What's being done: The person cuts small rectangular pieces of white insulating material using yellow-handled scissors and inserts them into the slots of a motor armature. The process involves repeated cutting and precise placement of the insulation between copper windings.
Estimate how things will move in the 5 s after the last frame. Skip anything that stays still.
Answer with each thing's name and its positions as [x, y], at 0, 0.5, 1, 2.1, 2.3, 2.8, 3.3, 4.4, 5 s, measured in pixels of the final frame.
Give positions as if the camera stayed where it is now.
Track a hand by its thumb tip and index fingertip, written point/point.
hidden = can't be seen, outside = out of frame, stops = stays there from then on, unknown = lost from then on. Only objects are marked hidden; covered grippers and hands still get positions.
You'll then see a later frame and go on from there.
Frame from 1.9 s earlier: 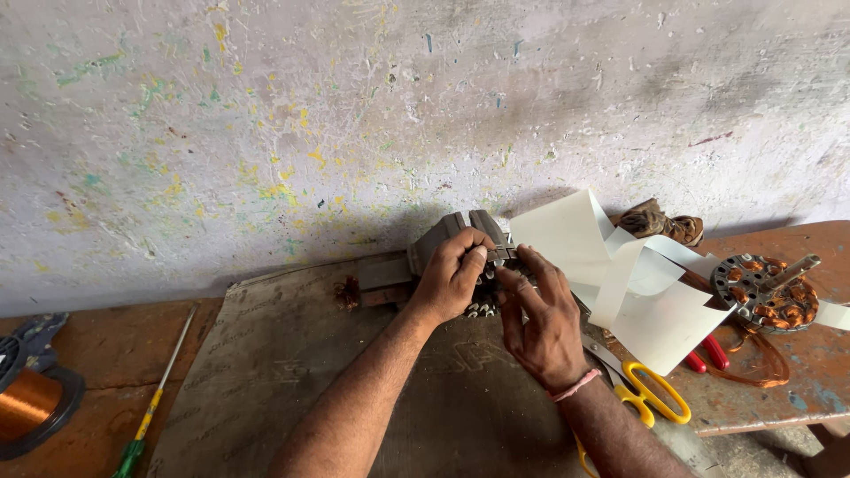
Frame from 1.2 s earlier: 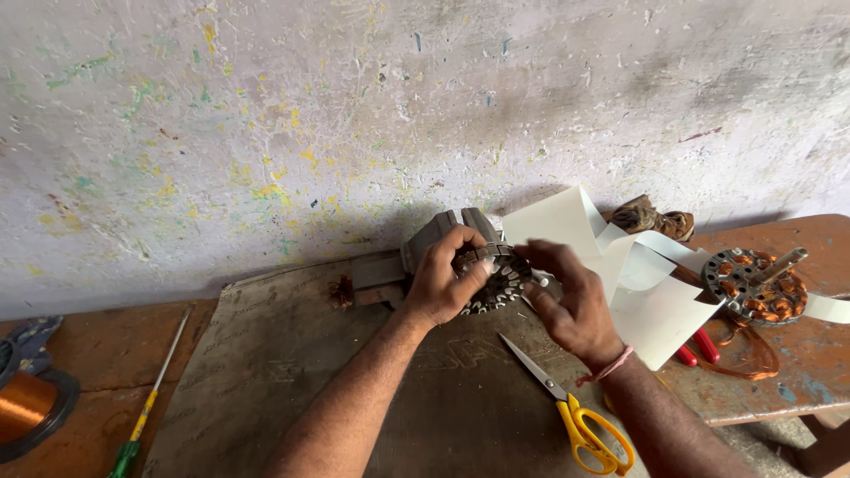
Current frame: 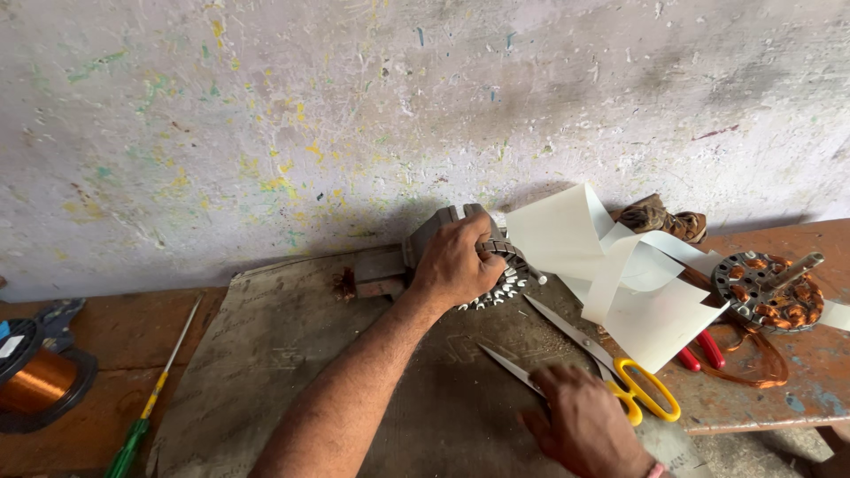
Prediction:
large yellow-handled scissors: [611, 361] [611, 361] [611, 361] [611, 361] [611, 361] [611, 361] [598, 364] [603, 407] [557, 342]
long white insulation strip: [620, 255] [620, 255] [620, 255] [599, 282] [607, 280] [595, 278] [582, 277] [585, 259] [610, 228]
left hand: [486, 252]/[478, 247] [482, 250]/[474, 245] [481, 252]/[471, 249] [491, 355]/[489, 321] [528, 368]/[524, 330] [496, 320]/[497, 319] [490, 320]/[490, 314] [494, 273]/[495, 261] [519, 236]/[516, 227]
right hand: [525, 418]/[530, 377] [539, 382]/[535, 372] [518, 378]/[521, 362] [580, 315]/[582, 301] [571, 319]/[569, 312] [544, 415]/[559, 400] [598, 384]/[618, 386] outside/[627, 407] [582, 382]/[563, 327]

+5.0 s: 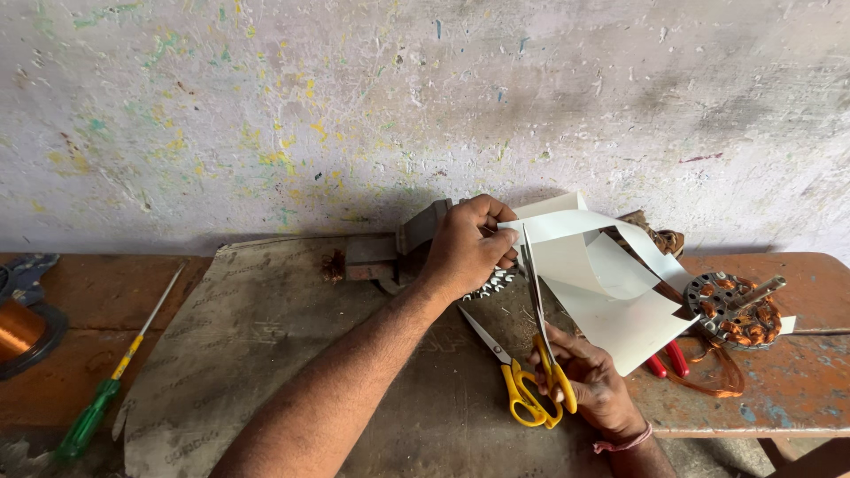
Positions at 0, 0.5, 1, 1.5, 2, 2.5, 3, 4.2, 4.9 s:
large yellow-handled scissors: [542, 335] [541, 332] [540, 333] [541, 333] [542, 332] [563, 344] [561, 357] [557, 336] [557, 336]
long white insulation strip: [611, 222] [612, 221] [613, 221] [614, 221] [596, 257] stops
small white insulation piece: hidden hidden hidden hidden [514, 235] [466, 292] [456, 357] [479, 359] [477, 362]
left hand: [512, 233]/[510, 224] [514, 233]/[513, 228] [513, 235]/[512, 229] [513, 235]/[513, 228] [513, 235]/[513, 227] [464, 296]/[472, 279] [451, 355]/[462, 342] [470, 354]/[471, 312] [468, 354]/[475, 309]
right hand: [558, 379]/[543, 326] [553, 378]/[540, 328] [553, 377]/[540, 330] [556, 376]/[542, 330] [553, 379]/[541, 333] [561, 372]/[568, 337] [566, 379]/[569, 377] [488, 353]/[482, 341] [483, 361]/[482, 351]

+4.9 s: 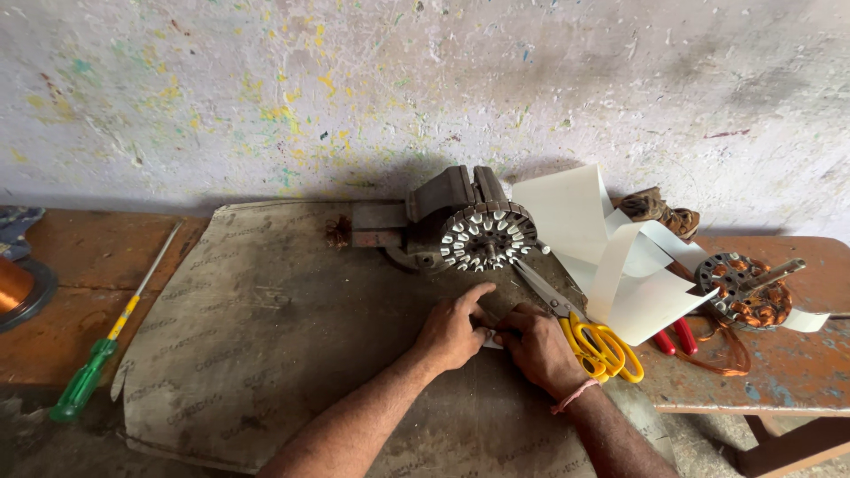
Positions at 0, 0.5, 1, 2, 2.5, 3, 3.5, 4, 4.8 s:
smaller yellow-handled scissors: [564, 319] [564, 319] [564, 319] [564, 319] [564, 319] [585, 341] [602, 377] [584, 335] [585, 342]
left hand: [482, 332]/[490, 286] [484, 332]/[489, 315] [482, 333]/[491, 318] [478, 334]/[492, 326] [474, 343]/[481, 338] [491, 344]/[488, 327] [489, 352]/[486, 297] [490, 355]/[490, 302] [488, 354]/[489, 306]
right hand: [498, 340]/[497, 329] [498, 339]/[497, 332] [500, 340]/[494, 332] [514, 352]/[497, 343] [541, 311]/[541, 317] [577, 316]/[552, 304] [527, 337]/[525, 336] [511, 335]/[517, 334] [515, 331]/[519, 330]

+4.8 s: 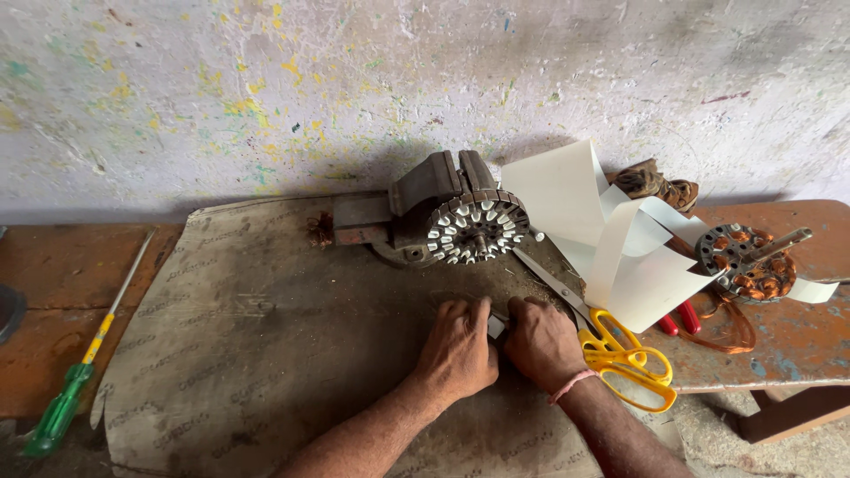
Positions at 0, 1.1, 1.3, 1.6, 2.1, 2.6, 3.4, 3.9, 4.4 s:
smaller yellow-handled scissors: [592, 360] [602, 374] [602, 364] [602, 363] [635, 426] [672, 474] [635, 421] [624, 417] [619, 390]
left hand: [485, 349]/[483, 299] [465, 338]/[492, 280] [464, 336]/[489, 279] [466, 337]/[487, 283] [472, 327]/[485, 288] [480, 325]/[482, 307] [478, 331]/[477, 310] [479, 332]/[476, 316] [485, 333]/[482, 319]
right hand: [511, 323]/[516, 322] [518, 345]/[498, 321] [517, 346]/[503, 327] [517, 348]/[498, 323] [523, 354]/[499, 339] [524, 361]/[506, 347] [496, 327]/[492, 320] [502, 328]/[498, 317] [503, 332]/[499, 325]

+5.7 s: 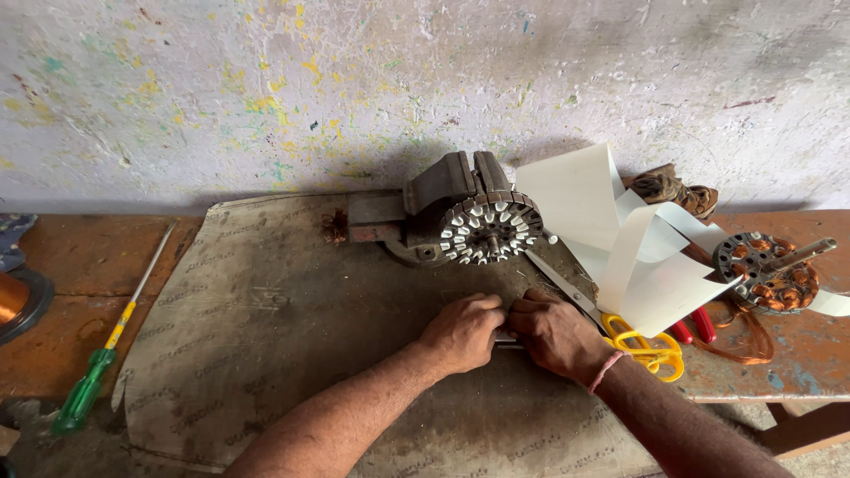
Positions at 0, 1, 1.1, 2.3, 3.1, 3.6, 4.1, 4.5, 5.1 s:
smaller yellow-handled scissors: [608, 351] [609, 351] [609, 351] [624, 365] [613, 348] [613, 343] [615, 363] [607, 373] [609, 364]
left hand: [490, 329]/[490, 331] [493, 331]/[497, 327] [493, 332]/[499, 328] [502, 342]/[493, 331] [507, 356]/[497, 343] [505, 357]/[495, 342] [503, 363]/[497, 332] [490, 345]/[496, 305] [483, 337]/[506, 284]
right hand: [520, 333]/[515, 333] [513, 337]/[513, 333] [515, 338]/[514, 335] [553, 364]/[530, 347] [521, 328]/[531, 327] [519, 329]/[528, 325] [527, 322]/[530, 320] [521, 345]/[516, 329] [533, 357]/[519, 336]

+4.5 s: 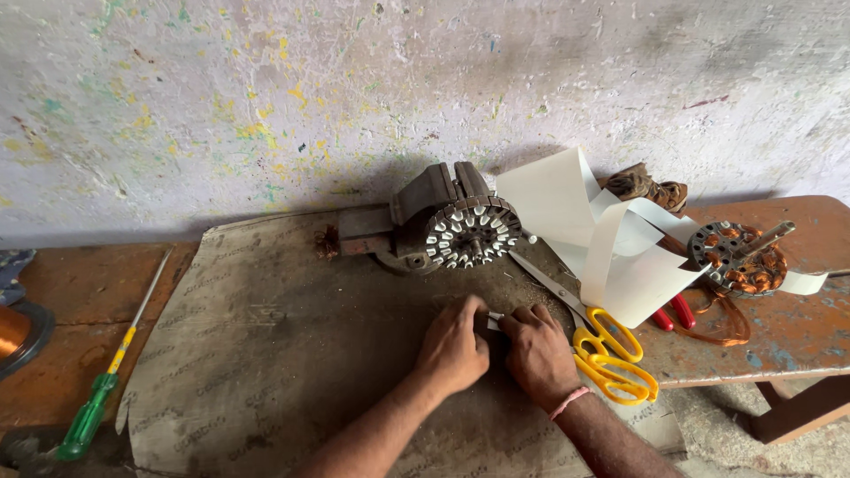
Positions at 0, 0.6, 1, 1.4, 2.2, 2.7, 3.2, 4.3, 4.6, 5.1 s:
large yellow-handled scissors: [582, 309] [582, 309] [582, 309] [582, 309] [582, 309] [586, 319] [582, 365] [510, 312] stops
smaller yellow-handled scissors: [583, 357] [584, 349] [590, 359] [603, 385] [470, 325] stops
small white insulation piece: [494, 321] [495, 323] [498, 325] [498, 325] [440, 309] [469, 300] [461, 278] [484, 229] stops
left hand: [478, 343]/[482, 305] [472, 337]/[489, 285] [472, 339]/[490, 291] [484, 324]/[490, 294] [445, 306]/[444, 291] [471, 300]/[469, 295] [463, 277]/[466, 269] [486, 229]/[487, 221] stops
right hand: [508, 342]/[501, 327] [520, 352]/[505, 333] [523, 360]/[504, 341] [533, 361]/[510, 330] [532, 356]/[512, 335] [599, 349]/[601, 330] [603, 443]/[599, 356] [522, 372]/[514, 314] stops

